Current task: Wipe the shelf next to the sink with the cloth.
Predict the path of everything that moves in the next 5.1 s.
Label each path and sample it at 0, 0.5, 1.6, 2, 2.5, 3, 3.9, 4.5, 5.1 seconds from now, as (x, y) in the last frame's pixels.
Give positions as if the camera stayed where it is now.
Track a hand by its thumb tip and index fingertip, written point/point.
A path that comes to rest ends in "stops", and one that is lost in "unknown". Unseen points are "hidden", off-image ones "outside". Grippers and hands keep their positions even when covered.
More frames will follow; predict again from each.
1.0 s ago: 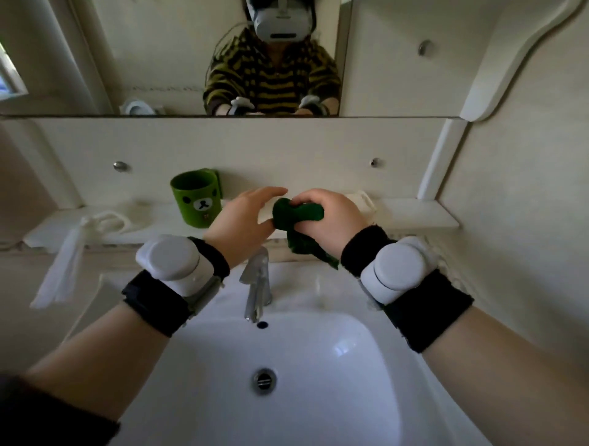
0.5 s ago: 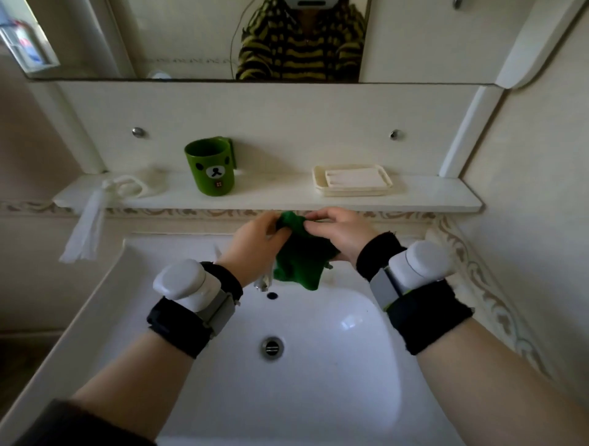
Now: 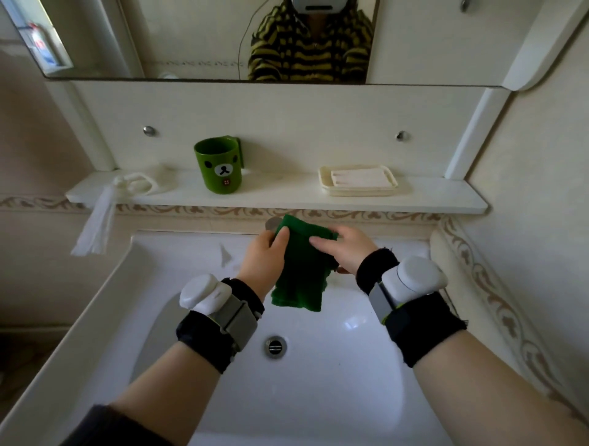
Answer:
green cloth: (302, 262) (305, 257) (306, 244) (305, 251) (315, 244) (337, 233) (430, 185) (425, 189) (422, 181)
left hand: (284, 225)/(293, 242) (296, 251)/(297, 231) (282, 243)/(293, 223) (283, 232)/(296, 225) (301, 245)/(299, 216) (325, 230)/(318, 204) (350, 206)/(324, 184) (346, 210)/(319, 185) (345, 212)/(320, 185)
right hand: (309, 236)/(312, 233) (307, 258)/(307, 242) (319, 247)/(308, 234) (331, 248)/(306, 234) (314, 236)/(319, 236) (339, 231)/(338, 223) (430, 177)/(434, 178) (420, 180)/(430, 172) (406, 180)/(414, 172)

